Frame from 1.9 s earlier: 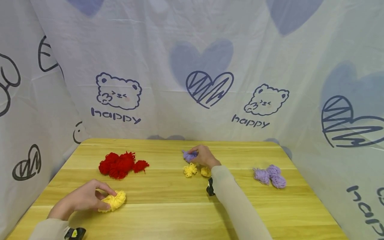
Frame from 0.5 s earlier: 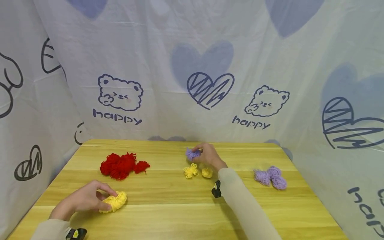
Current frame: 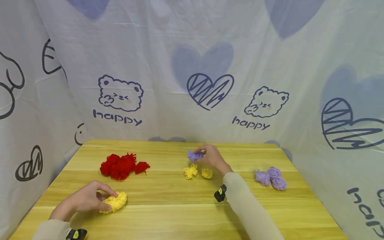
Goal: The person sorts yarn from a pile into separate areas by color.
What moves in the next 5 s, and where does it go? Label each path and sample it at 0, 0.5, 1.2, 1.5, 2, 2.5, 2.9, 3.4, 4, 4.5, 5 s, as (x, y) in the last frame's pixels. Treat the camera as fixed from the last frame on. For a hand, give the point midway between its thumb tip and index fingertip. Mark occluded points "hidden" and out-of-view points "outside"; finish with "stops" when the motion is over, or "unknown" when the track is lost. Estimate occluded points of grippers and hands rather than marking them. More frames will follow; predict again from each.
purple yarn bundle: (195, 156) (200, 157) (207, 161) (209, 163) (217, 166) (224, 167) (229, 168) (234, 169) (240, 171) (244, 172) (245, 173)
right hand: (192, 156) (198, 157) (204, 161) (206, 163) (212, 165) (219, 166) (224, 167) (230, 168) (235, 170) (238, 170) (240, 171)

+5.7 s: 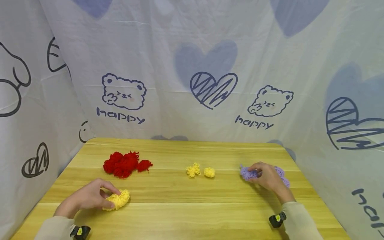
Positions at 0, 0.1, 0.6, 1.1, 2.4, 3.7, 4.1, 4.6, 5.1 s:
left hand: (120, 196) (120, 196) (119, 197) (119, 197) (120, 196) (124, 192) (140, 179) (167, 170) (186, 168)

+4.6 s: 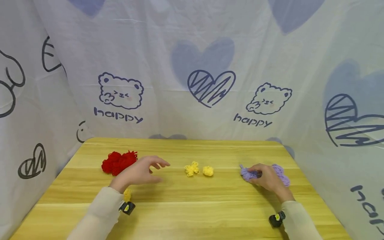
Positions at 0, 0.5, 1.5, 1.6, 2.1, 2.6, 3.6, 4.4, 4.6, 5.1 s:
frayed yellow yarn bundle: (191, 169) (191, 169) (192, 169) (192, 169) (192, 170) (191, 172) (184, 172) (175, 174) (172, 174) (165, 176)
left hand: (165, 170) (185, 167) (193, 167) (193, 167) (193, 168) (190, 170) (183, 170) (174, 171) (171, 172) (164, 174)

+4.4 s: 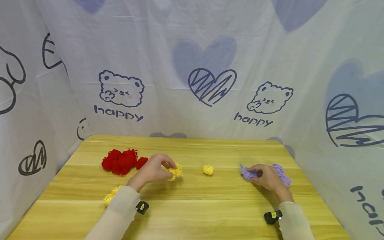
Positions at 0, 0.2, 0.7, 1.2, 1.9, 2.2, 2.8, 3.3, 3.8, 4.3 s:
frayed yellow yarn bundle: (175, 172) (172, 173) (165, 174) (158, 179) (148, 186) (143, 188) (140, 194) stops
left hand: (174, 170) (171, 171) (164, 172) (158, 176) (149, 184) (145, 186) (140, 192) (140, 191) (152, 177) (175, 170)

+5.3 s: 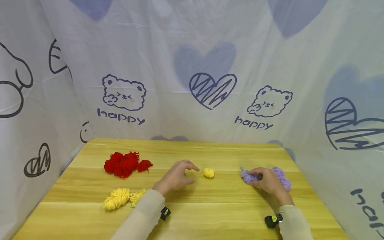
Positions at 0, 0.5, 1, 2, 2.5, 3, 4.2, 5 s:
small yellow yarn ball: (209, 173) (209, 173) (209, 173) (208, 173) (208, 174) (209, 176) (196, 180) (183, 188)
left hand: (196, 172) (202, 172) (204, 171) (208, 172) (207, 174) (207, 174) (194, 178) (181, 185)

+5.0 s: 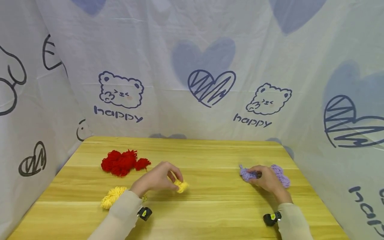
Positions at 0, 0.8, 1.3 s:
small yellow yarn ball: (181, 187) (161, 191) hidden
left hand: (179, 183) (161, 187) unknown

